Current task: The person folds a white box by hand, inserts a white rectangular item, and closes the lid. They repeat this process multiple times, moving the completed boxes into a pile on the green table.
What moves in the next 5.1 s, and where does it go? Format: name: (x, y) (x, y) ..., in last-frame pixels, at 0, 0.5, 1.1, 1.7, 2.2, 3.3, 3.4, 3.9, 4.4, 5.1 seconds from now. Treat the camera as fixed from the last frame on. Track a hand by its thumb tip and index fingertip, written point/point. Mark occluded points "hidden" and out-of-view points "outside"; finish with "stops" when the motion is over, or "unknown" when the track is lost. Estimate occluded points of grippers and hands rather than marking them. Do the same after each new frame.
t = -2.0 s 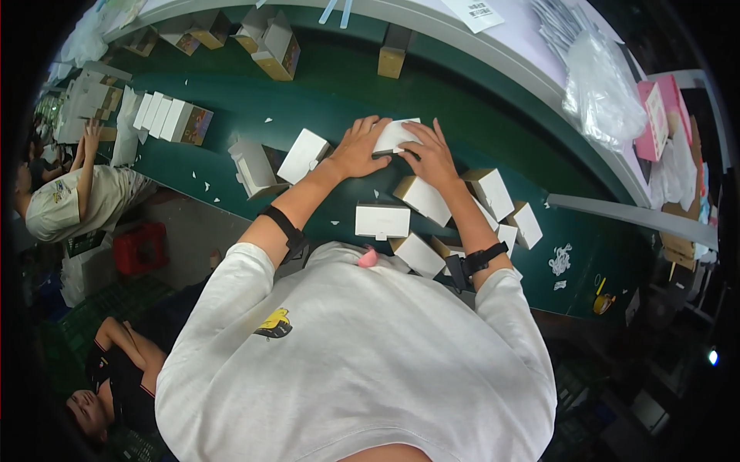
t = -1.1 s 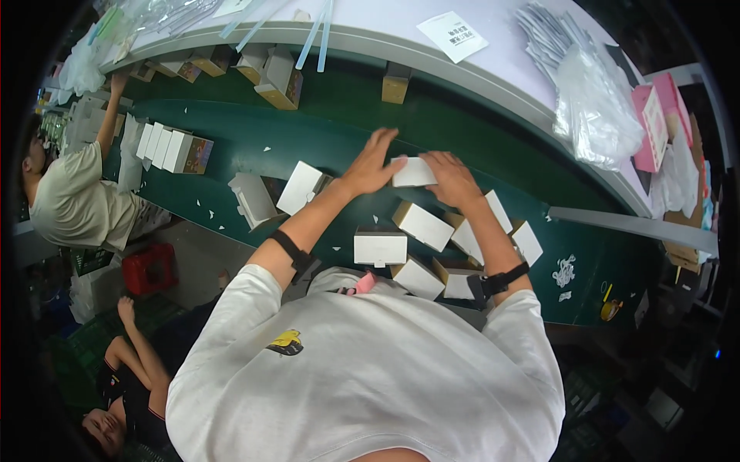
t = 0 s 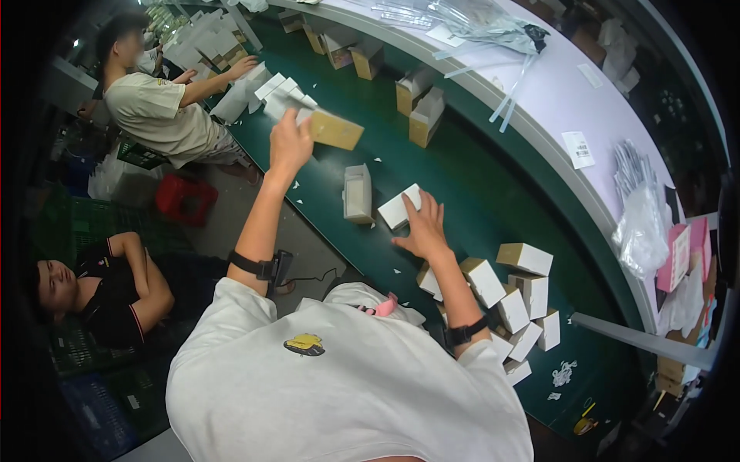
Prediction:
white and gold carton: (324, 126) (306, 174) (307, 181) (335, 199) (335, 201) (339, 205) (339, 206) (342, 206) stops
white and gold carton: (401, 207) (441, 207) stops
white and gold carton: (358, 193) (358, 193) (387, 217) (405, 242) stops
left hand: (311, 120)/(301, 119) (331, 192)/(329, 185) (297, 157)/(310, 158) (332, 195)/(341, 191) (328, 201)/(342, 184) (331, 222)/(344, 192) (332, 223)/(343, 191) (335, 219)/(341, 188) (336, 230)/(347, 191) (340, 221)/(353, 197)
right hand: (397, 233)/(408, 194) (397, 230)/(413, 207) (395, 241)/(407, 240) (351, 210)/(365, 199) (355, 216)/(364, 198) (352, 229)/(348, 207) (351, 230)/(347, 208) (346, 216)/(364, 195) (340, 241)/(361, 207) (337, 233)/(343, 226)

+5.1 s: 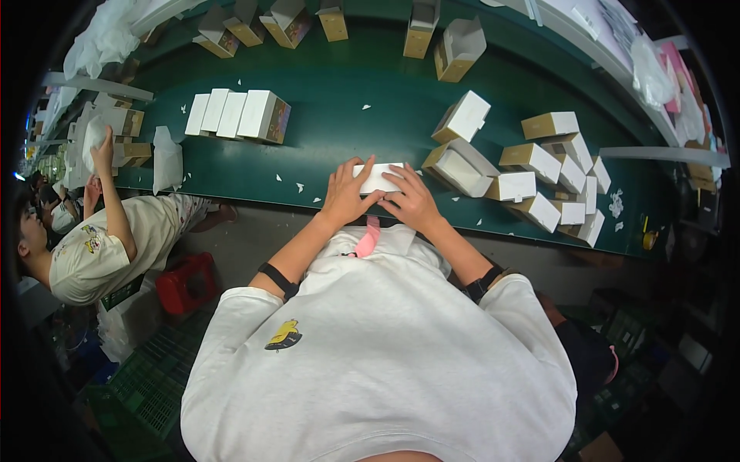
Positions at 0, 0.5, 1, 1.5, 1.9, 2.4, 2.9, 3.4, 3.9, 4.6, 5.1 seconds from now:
white and gold carton: (379, 178) (378, 176) (379, 177) (379, 178) (379, 177) (396, 203) (480, 217) stops
white and gold carton: (421, 29) (421, 29) (421, 29) (421, 29) (421, 29) (421, 29) (476, 28) (407, 17) (295, 100) (363, 135) (385, 160)
white and gold carton: (459, 50) (459, 50) (459, 50) (459, 50) (459, 50) (459, 50) (459, 50) (506, 49) (375, 47) (277, 74) (277, 74)
left hand: (377, 189)/(374, 158) (369, 186)/(373, 157) (372, 196)/(376, 159) (373, 200)/(378, 161) (371, 195)/(381, 164) (378, 166)/(384, 134) (446, 51)/(444, 41) (366, 105)/(367, 101) (317, 152)/(308, 140) (350, 160)/(354, 146) (350, 178)/(368, 160)
right hand: (384, 203)/(387, 192) (381, 196)/(381, 191) (382, 200)/(380, 195) (385, 200)/(380, 192) (382, 197)/(382, 193) (405, 220)/(407, 188) (483, 233)/(497, 216) (502, 77)/(502, 91) (411, 63)/(408, 63) (426, 165)/(423, 156) (395, 182)/(391, 162)

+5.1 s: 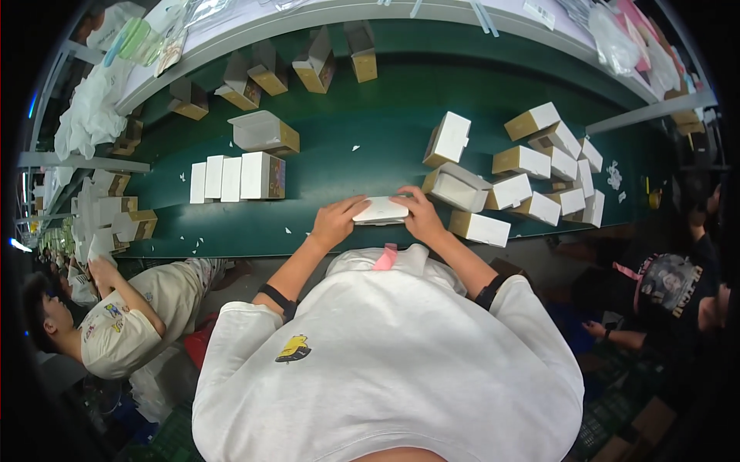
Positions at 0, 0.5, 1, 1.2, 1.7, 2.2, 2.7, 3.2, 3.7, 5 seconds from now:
white and gold carton: (380, 210) (380, 207) (380, 204) (382, 207) (377, 205) (391, 207) (384, 206) (383, 207) (382, 207) (373, 191)
left hand: (355, 219)/(367, 200) (363, 229)/(372, 198) (367, 221)/(372, 193) (368, 223)/(371, 197) (367, 225)/(371, 195) (380, 227)/(379, 197) (381, 233)/(374, 195) (383, 221)/(376, 193) (382, 215)/(376, 190) (350, 171)/(341, 147)
right hand: (397, 214)/(390, 197) (394, 220)/(383, 196) (397, 216)/(381, 199) (403, 216)/(383, 199) (406, 216)/(380, 200) (412, 219)/(392, 202) (402, 250)/(396, 234) (395, 234)/(395, 226) (392, 222)/(394, 214) (386, 206)/(381, 171)

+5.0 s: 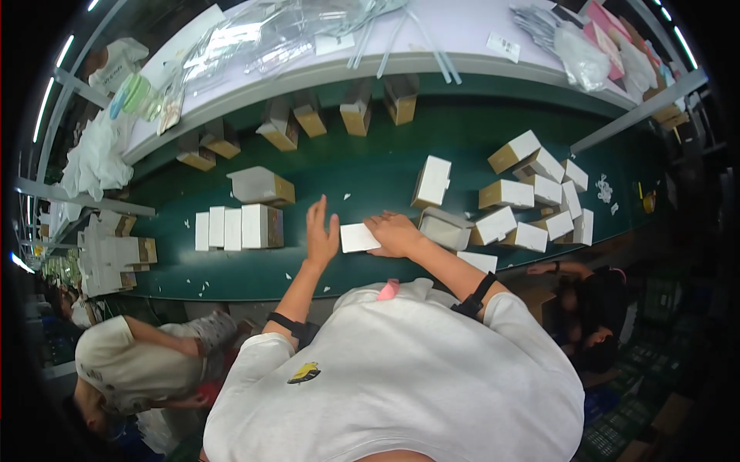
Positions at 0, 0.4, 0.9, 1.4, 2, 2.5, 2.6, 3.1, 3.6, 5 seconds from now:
white and gold carton: (362, 237) (483, 140) (478, 157) (474, 173) stops
white and gold carton: (356, 110) (359, 114) (331, 179) (333, 225) (361, 234) (365, 258) (364, 256) (367, 254) (373, 255) (375, 255)
white and gold carton: (400, 100) (400, 100) (411, 103) (381, 135) (303, 191) stops
left hand: (340, 219)/(330, 196) (362, 121)/(357, 108) (336, 193)/(335, 192) (319, 230)/(313, 219) (336, 229)/(342, 220) (357, 263)/(358, 236) (355, 266)/(359, 239) (364, 269)/(363, 239) (374, 273)/(365, 240) (376, 265)/(368, 237)
right hand: (376, 250)/(369, 217) (472, 154)/(496, 141) (416, 106)/(428, 111) (397, 139)/(394, 136) (392, 221)/(388, 209) (386, 257)/(375, 238) (387, 256)/(375, 236) (390, 259)/(373, 246) (393, 267)/(378, 248) (382, 267)/(381, 261)

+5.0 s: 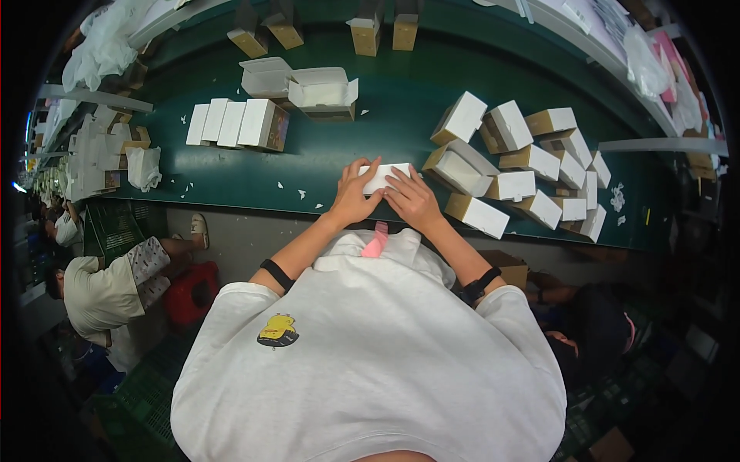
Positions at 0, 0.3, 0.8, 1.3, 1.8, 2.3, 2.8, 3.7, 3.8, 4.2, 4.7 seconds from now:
white and gold carton: (385, 178) (385, 178) (387, 181) (383, 181) (284, 157) (269, 169) (273, 162) stops
white and gold carton: (406, 24) (406, 24) (406, 24) (406, 24) (421, 25) (432, 44) (364, 183) (354, 197) stops
left hand: (381, 192)/(379, 160) (379, 190)/(378, 159) (378, 195)/(380, 160) (381, 198)/(380, 164) (281, 172)/(260, 156) (312, 175)/(305, 158) (343, 178)/(353, 174) (336, 199)/(354, 174) (336, 198)/(354, 173) (353, 220)/(360, 179) (356, 212)/(358, 174)
right hand: (387, 196)/(388, 188) (387, 196)/(387, 189) (387, 201)/(387, 194) (392, 191)/(392, 174) (413, 23)/(416, 40) (432, 61)/(430, 65) (403, 183)/(393, 179) (395, 202)/(381, 185) (394, 201)/(380, 184) (389, 206)/(369, 183) (383, 207)/(368, 187)

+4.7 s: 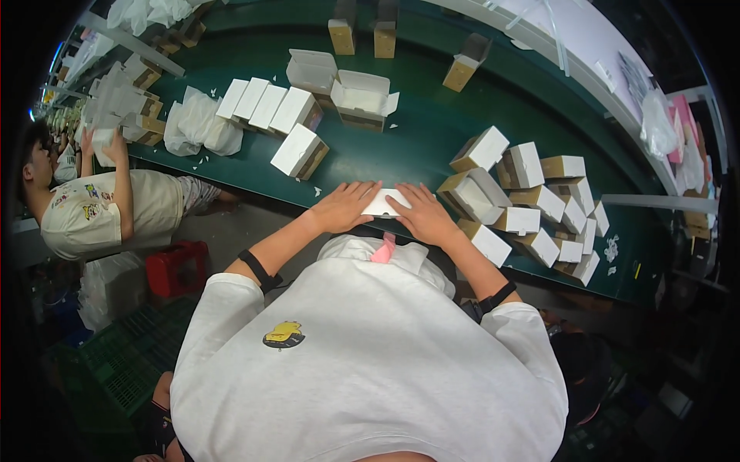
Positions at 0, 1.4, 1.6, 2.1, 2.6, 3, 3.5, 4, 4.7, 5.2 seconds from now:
left hand: (370, 218)/(380, 183) (388, 211)/(376, 176) (386, 211)/(374, 177) (388, 220)/(374, 188) (382, 207)/(368, 189) stops
right hand: (397, 218)/(387, 197) (390, 226)/(390, 204) (390, 229)/(392, 218) (386, 232)/(389, 226) (387, 231)/(388, 226) (386, 232)/(387, 228) (386, 229)/(390, 229) (392, 228)/(393, 221) (394, 244)/(392, 226) (396, 238)/(395, 231)

